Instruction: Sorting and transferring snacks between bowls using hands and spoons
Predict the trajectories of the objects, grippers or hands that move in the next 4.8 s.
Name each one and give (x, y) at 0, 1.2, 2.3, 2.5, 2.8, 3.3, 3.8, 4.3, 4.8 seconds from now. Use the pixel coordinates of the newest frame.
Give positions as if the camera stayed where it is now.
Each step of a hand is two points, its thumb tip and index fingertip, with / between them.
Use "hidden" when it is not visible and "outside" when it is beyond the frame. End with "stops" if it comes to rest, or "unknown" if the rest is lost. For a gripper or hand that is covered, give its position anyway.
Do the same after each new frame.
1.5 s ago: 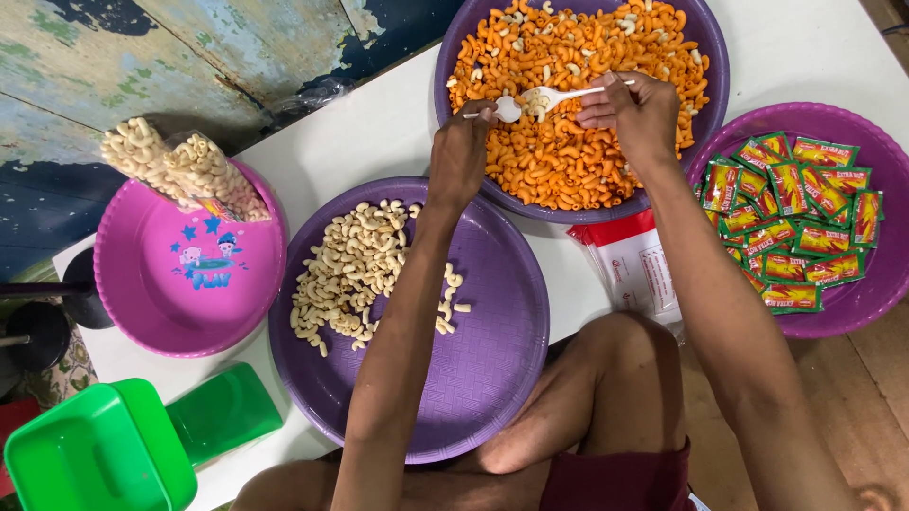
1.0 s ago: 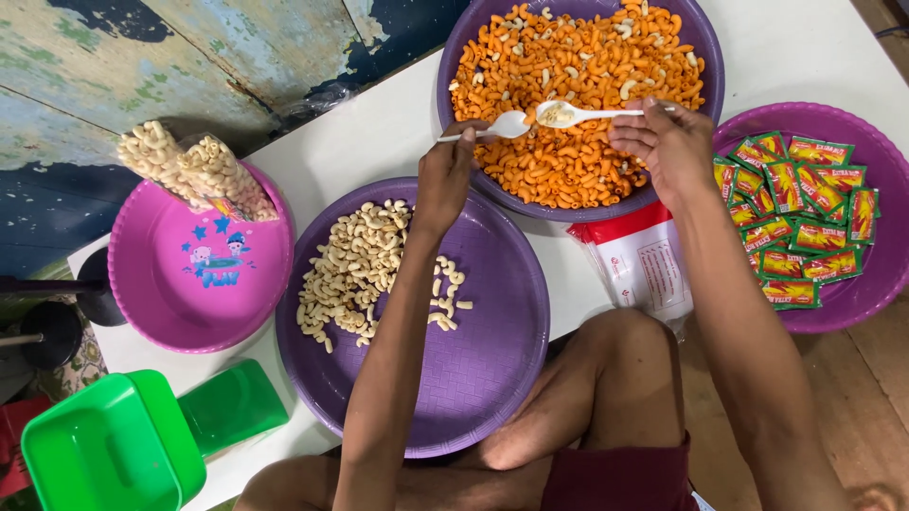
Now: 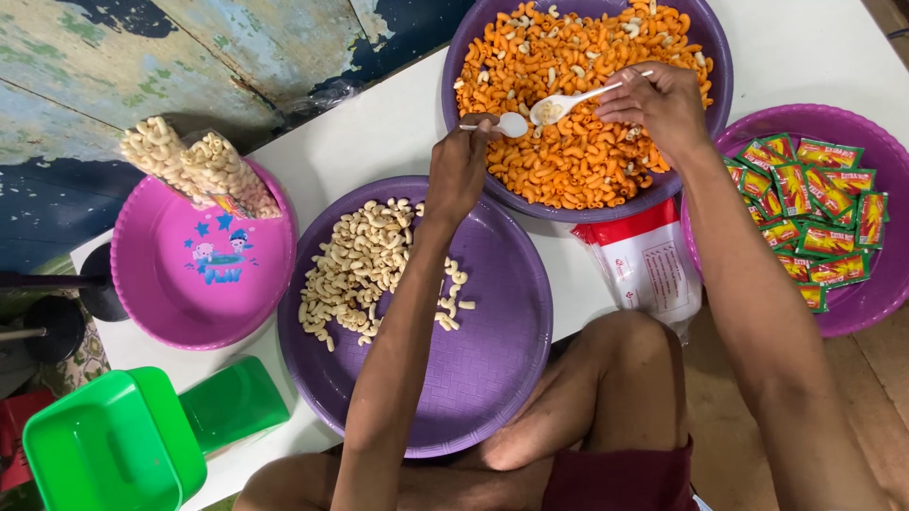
small white plastic spoon: (497, 126) (491, 119) (453, 161) (414, 179) (401, 181) (417, 98) (425, 102) stops
larger white plastic spoon: (579, 98) (572, 96) (573, 134) (554, 187) (533, 230) (511, 83) (504, 87) stops
left hand: (486, 119)/(499, 123) (483, 114)/(492, 118) (420, 165)/(446, 160) (384, 184)/(408, 175) (366, 181)/(394, 177) (407, 101)/(416, 92) (414, 105)/(423, 95) (408, 104)/(416, 95) (417, 103)/(425, 96)
right hand: (622, 74)/(608, 81) (604, 75)/(592, 84) (635, 121)/(614, 124) (617, 173)/(597, 175) (579, 228)/(559, 225) (544, 71)/(528, 74) (536, 79)/(521, 79) (515, 84)/(507, 82) (529, 83)/(518, 80)

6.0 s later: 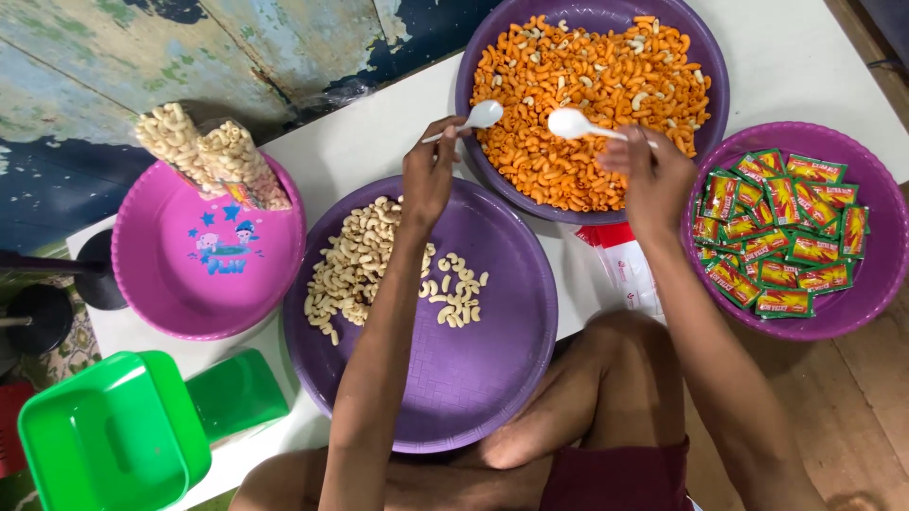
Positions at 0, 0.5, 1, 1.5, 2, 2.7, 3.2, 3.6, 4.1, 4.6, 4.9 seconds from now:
small white plastic spoon: (466, 125) (505, 107) (502, 133) (415, 201) (487, 181) (615, 145) (621, 162) (612, 150) (605, 150) (616, 150) (537, 154)
larger white plastic spoon: (596, 131) (565, 112) (580, 144) (538, 257) (716, 175) (685, 154) (676, 168) (681, 165) (678, 166) (662, 166) (650, 174)
left hand: (449, 129)/(466, 122) (502, 111)/(508, 103) (477, 135)/(499, 131) (384, 202)/(409, 195) (462, 182)/(483, 178) (610, 150)/(621, 145) (612, 159)/(624, 160) (600, 153)/(614, 150) (597, 156)/(606, 151) (611, 170)/(620, 158) (524, 163)/(539, 149)
right hand: (636, 135)/(618, 128) (598, 114)/(581, 112) (629, 151)/(612, 142) (579, 260)/(563, 256) (775, 181)/(747, 178) (733, 161)/(708, 157) (734, 177)/(711, 172) (734, 172)/(711, 167) (734, 173)/(711, 168) (721, 174)/(697, 167) (711, 182)/(687, 177)

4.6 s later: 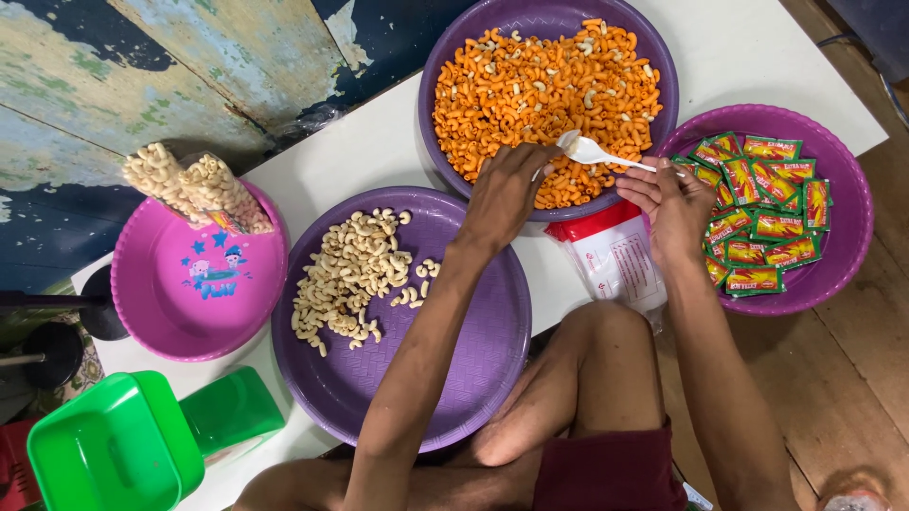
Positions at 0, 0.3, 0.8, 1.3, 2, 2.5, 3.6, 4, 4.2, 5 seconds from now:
small white plastic spoon: (557, 149) (485, 159) (417, 186) (512, 125) (476, 98) (478, 121) (457, 112) (420, 144) (453, 142) (475, 141)
larger white plastic spoon: (611, 159) (600, 168) (526, 250) (639, 103) (602, 86) (553, 99) (543, 106) (526, 203) (568, 129) (571, 133)
left hand: (553, 167)/(563, 156) (472, 169)/(488, 154) (387, 188)/(410, 184) (507, 128)/(511, 116) (465, 96)/(476, 87) (471, 118)/(480, 115) (444, 117)/(460, 105) (400, 146)/(421, 142) (440, 144)/(455, 138) (462, 148)/(478, 136)
right hand: (665, 161)/(644, 157) (656, 170)/(635, 168) (571, 264)/(557, 257) (679, 106)/(661, 100) (651, 79)/(632, 79) (593, 83)/(579, 87) (592, 94)/(574, 96) (572, 206)/(554, 204) (612, 130)/(591, 129) (620, 124)/(601, 126)

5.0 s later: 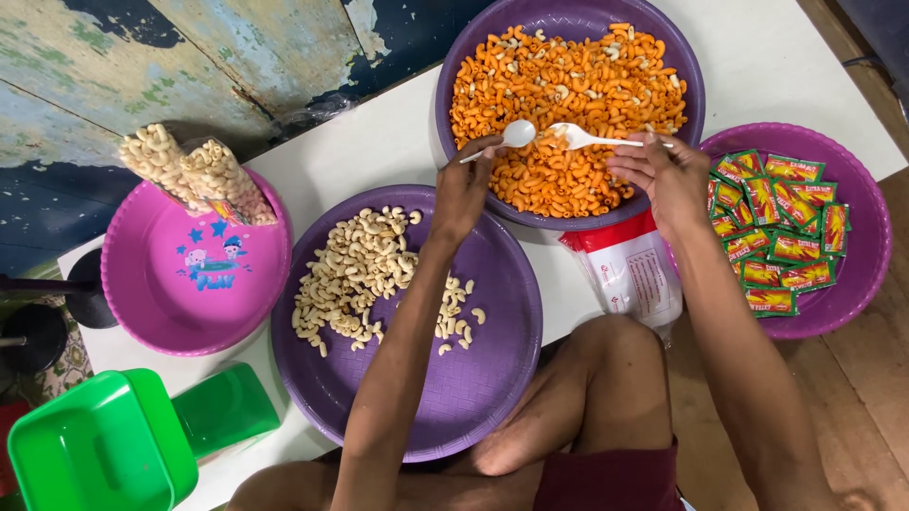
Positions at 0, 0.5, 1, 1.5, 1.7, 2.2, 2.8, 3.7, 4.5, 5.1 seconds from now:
small white plastic spoon: (500, 143) (491, 149) (512, 145) (512, 146) (505, 138) (476, 185) (486, 183) (482, 183) (480, 182) (427, 179)
larger white plastic spoon: (598, 141) (616, 133) (585, 126) (584, 128) (590, 126) (568, 168) (593, 162) (583, 172) (565, 173) (575, 184)
left hand: (486, 150)/(503, 138) (478, 153)/(492, 146) (507, 148)/(520, 143) (507, 147)/(518, 143) (494, 141)/(508, 134) (466, 188)/(483, 181) (476, 186)/(492, 179) (469, 183)/(486, 180) (467, 184)/(487, 178) (410, 181)/(430, 177)
right hand: (651, 136)/(630, 136) (671, 127)/(648, 125) (630, 113)/(610, 115) (629, 111)/(608, 116) (638, 111)/(616, 114) (616, 162)/(596, 161) (641, 158)/(623, 154) (632, 162)/(612, 161) (610, 169)/(591, 165) (631, 197)/(611, 193)

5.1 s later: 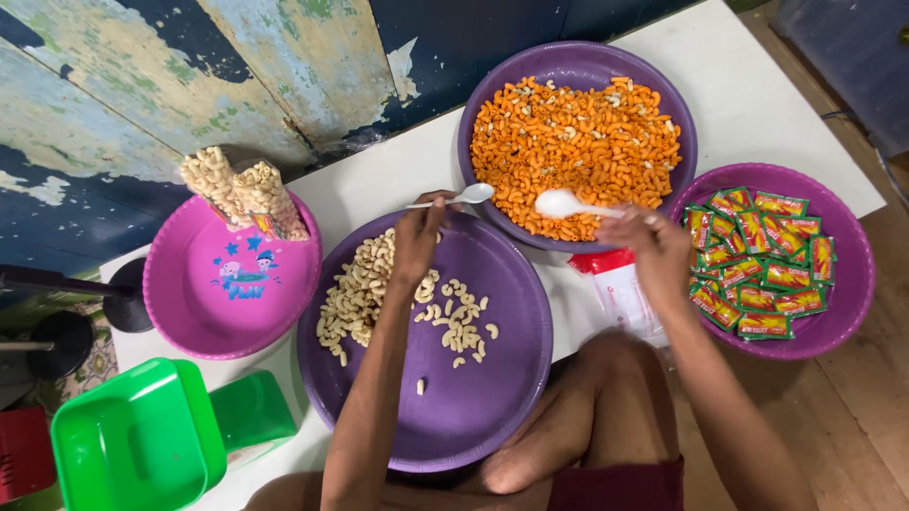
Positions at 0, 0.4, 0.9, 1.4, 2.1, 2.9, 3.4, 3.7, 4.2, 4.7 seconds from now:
small white plastic spoon: (456, 200) (516, 171) (507, 169) (498, 176) (512, 169) (507, 206) (564, 220) (572, 218) (567, 209) (558, 204)
larger white plastic spoon: (587, 209) (579, 159) (592, 170) (605, 170) (574, 165) (686, 233) (682, 220) (652, 215) (646, 212) (667, 205)
left hand: (441, 201)/(458, 199) (513, 171)/(525, 169) (494, 167)/(508, 165) (487, 176)/(501, 174) (500, 168)/(513, 166) (495, 199)/(508, 201) (558, 213)/(567, 216) (564, 215)/(573, 215) (560, 209)/(570, 211) (551, 205)/(562, 204)
right hand: (636, 221)/(618, 218) (598, 156)/(588, 155) (634, 158)/(614, 160) (649, 161)/(630, 162) (619, 155)/(600, 156) (733, 235)/(710, 237) (722, 227)/(701, 220) (691, 215)/(670, 214) (693, 215)/(671, 209) (703, 216)/(683, 208)

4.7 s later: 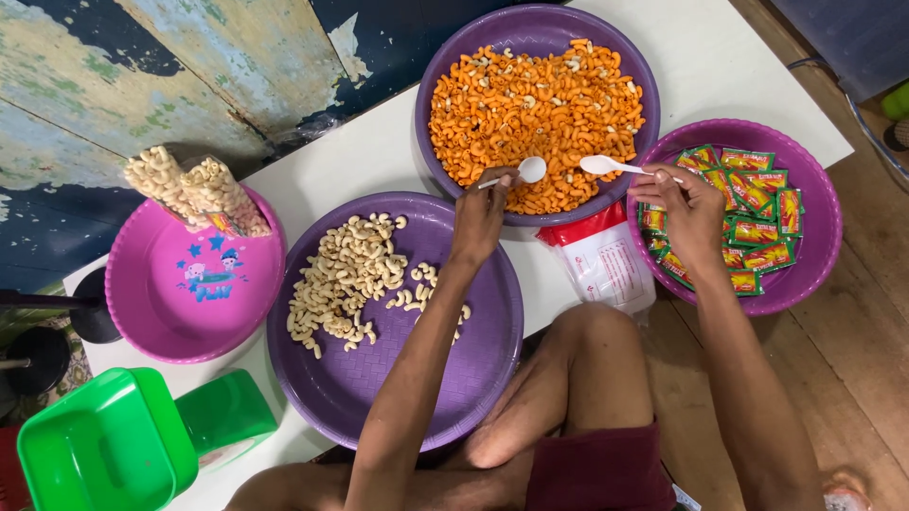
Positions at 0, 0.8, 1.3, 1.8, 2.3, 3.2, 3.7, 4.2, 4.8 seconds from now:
small white plastic spoon: (514, 176) (514, 178) (550, 176) (553, 174) (530, 183) (515, 179) (475, 178) (488, 168) (480, 167)
larger white plastic spoon: (625, 168) (614, 174) (626, 181) (622, 185) (616, 190) (611, 195) (627, 194) (594, 174) (634, 170)
left hand: (506, 178)/(519, 176) (505, 180)/(517, 179) (540, 177)/(553, 176) (548, 177)/(556, 175) (521, 177)/(533, 182) (500, 176)/(518, 178) (455, 173)/(475, 177) (477, 166)/(493, 168) (465, 164)/(485, 166)
right hand: (661, 175)/(641, 169) (656, 176)/(636, 169) (673, 177)/(653, 178) (669, 182)/(651, 182) (657, 182)/(639, 183) (665, 193)/(645, 188) (658, 192)/(639, 193) (626, 170)/(607, 169) (673, 157)/(652, 163)

